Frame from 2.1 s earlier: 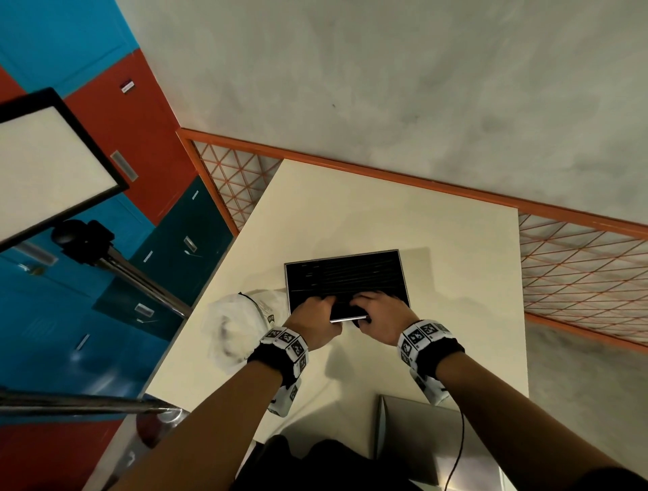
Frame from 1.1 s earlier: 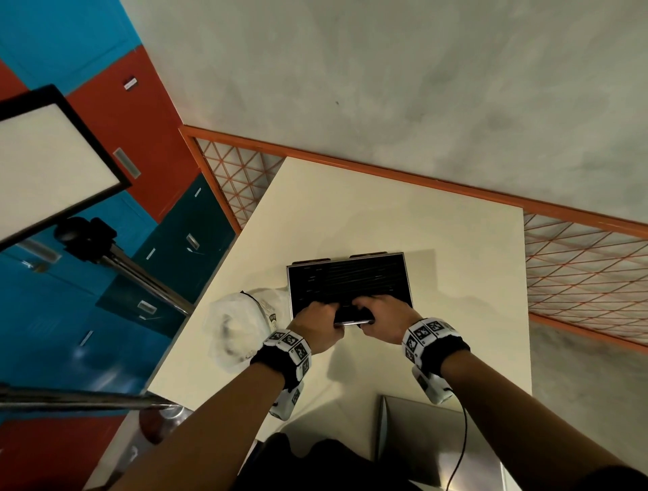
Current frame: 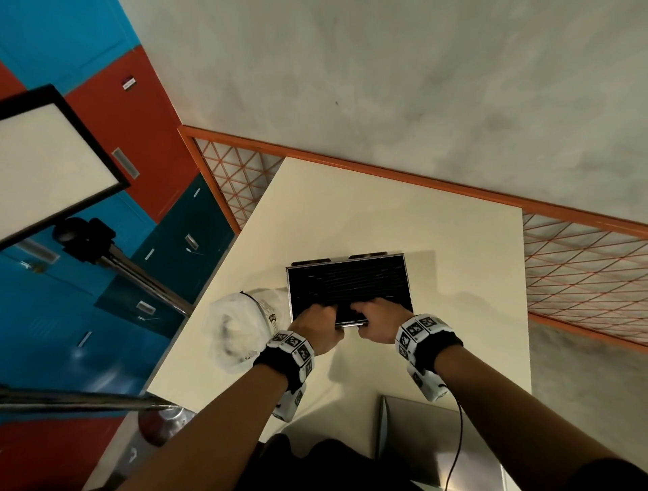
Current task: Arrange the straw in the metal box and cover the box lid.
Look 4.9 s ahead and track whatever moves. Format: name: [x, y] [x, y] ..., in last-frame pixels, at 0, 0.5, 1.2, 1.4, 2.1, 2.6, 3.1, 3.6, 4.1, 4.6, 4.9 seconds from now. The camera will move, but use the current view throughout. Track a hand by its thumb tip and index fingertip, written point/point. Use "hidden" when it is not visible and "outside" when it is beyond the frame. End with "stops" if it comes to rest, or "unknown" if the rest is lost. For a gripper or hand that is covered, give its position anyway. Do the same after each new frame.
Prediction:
bunch of black straws: [349, 282] [349, 285] [348, 283] [350, 283] [348, 277] [345, 268] stops
left hand: [338, 326]/[339, 313] [340, 330]/[340, 316] [338, 327]/[337, 316] [339, 328]/[338, 316] [340, 319]/[332, 311] [341, 309]/[333, 308] [345, 278]/[355, 258] [314, 273]/[325, 261] [335, 279]/[333, 260] [341, 281]/[334, 273] [341, 283]/[336, 265]
right hand: [362, 329]/[350, 313] [357, 335]/[357, 329] [355, 334]/[357, 328] [355, 336]/[358, 328] [358, 321]/[352, 317] [358, 309]/[361, 311] [352, 309]/[344, 299] [380, 248]/[373, 243] [349, 274]/[349, 267] [346, 272]/[345, 256] [345, 277]/[342, 262]

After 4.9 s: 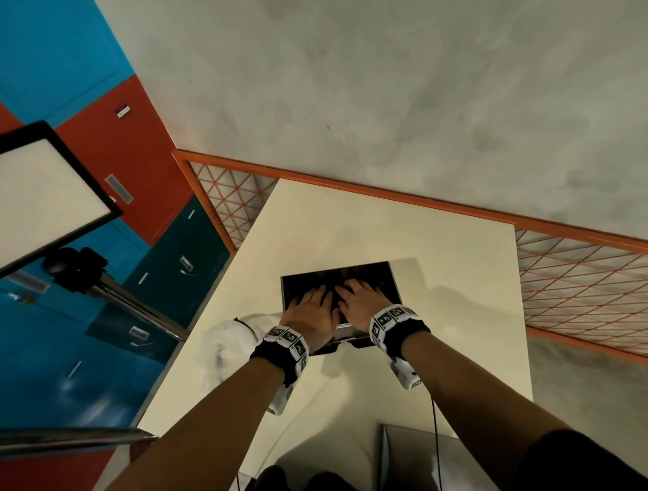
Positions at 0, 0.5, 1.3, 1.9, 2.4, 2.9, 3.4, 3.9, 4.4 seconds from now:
rectangular metal box: [341, 307] [342, 306] [351, 304] [348, 305] [349, 308] [352, 311] [354, 313] [362, 315] [353, 301]
bunch of black straws: [339, 291] [342, 294] [350, 298] [352, 300] [353, 308] [356, 311] [359, 313] [363, 315] [353, 306]
left hand: [336, 308]/[331, 289] [294, 287]/[285, 272] [290, 310]/[279, 283] [349, 323]/[354, 292] [360, 310]/[352, 283] [353, 316]/[354, 309] [342, 327]/[361, 298] [316, 312]/[308, 292] [296, 315]/[292, 314]
right hand: [340, 302]/[337, 286] [385, 269]/[389, 260] [410, 289]/[413, 285] [408, 290]/[410, 286] [411, 303]/[412, 296] [416, 306]/[417, 300] [417, 309]/[417, 302] [420, 309]/[421, 305] [415, 298]/[417, 293]

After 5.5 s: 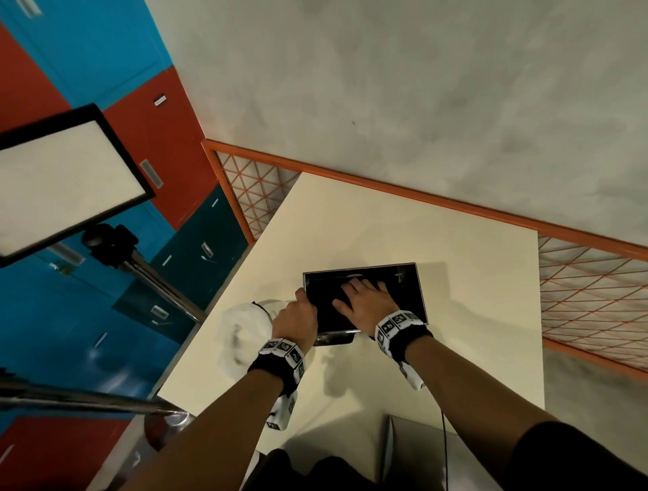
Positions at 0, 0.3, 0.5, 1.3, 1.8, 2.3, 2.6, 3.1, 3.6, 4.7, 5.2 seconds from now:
left hand: [311, 304]/[304, 301] [310, 304]/[305, 301] [309, 303]/[305, 301] [314, 289]/[307, 302] [316, 281]/[307, 299] stops
right hand: [336, 300]/[345, 288] [339, 302]/[346, 292] [335, 311]/[346, 310] [347, 331]/[350, 324] [349, 325]/[345, 313] [340, 292]/[338, 272] [334, 299]/[335, 284] [379, 277]/[391, 274] [380, 273]/[389, 280] [381, 279]/[391, 298] [362, 293]/[401, 272]

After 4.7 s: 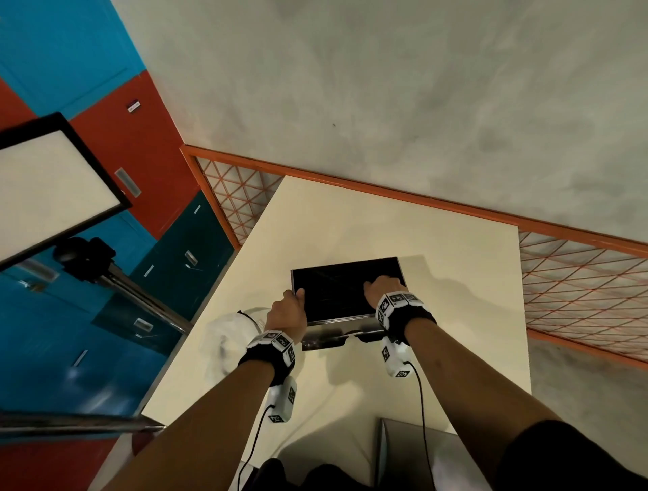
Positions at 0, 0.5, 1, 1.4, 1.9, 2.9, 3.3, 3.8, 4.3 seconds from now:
right hand: [367, 282]/[378, 300] [350, 297]/[388, 273] [360, 280]/[390, 270] [340, 301]/[334, 278] [336, 299]/[326, 279] [340, 303]/[326, 296] [329, 293]/[324, 278] [332, 295]/[332, 284] [315, 311]/[326, 316]

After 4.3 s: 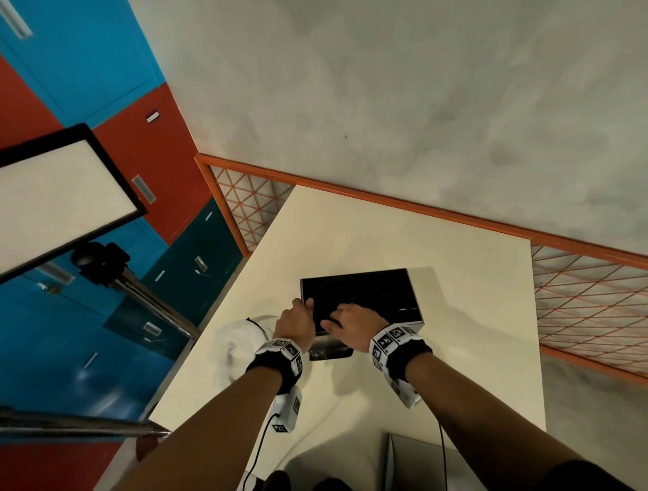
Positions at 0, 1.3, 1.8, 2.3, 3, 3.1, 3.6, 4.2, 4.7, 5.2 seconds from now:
left hand: [311, 298]/[302, 312] [311, 298]/[302, 310] [371, 313]/[352, 331] [358, 313]/[347, 319] [362, 312]/[370, 300] [360, 312]/[372, 302] [344, 303]/[356, 295] [303, 309]/[298, 302] [302, 307]/[298, 301] [268, 384]/[275, 388]
right hand: [323, 321]/[334, 326] [407, 290]/[411, 297] [409, 291]/[410, 301] [410, 292]/[410, 302] [409, 293]/[410, 301] [409, 292]/[410, 301] [409, 293]/[410, 302] [410, 297]/[409, 303] [411, 299]/[412, 305] [416, 324]/[416, 330]

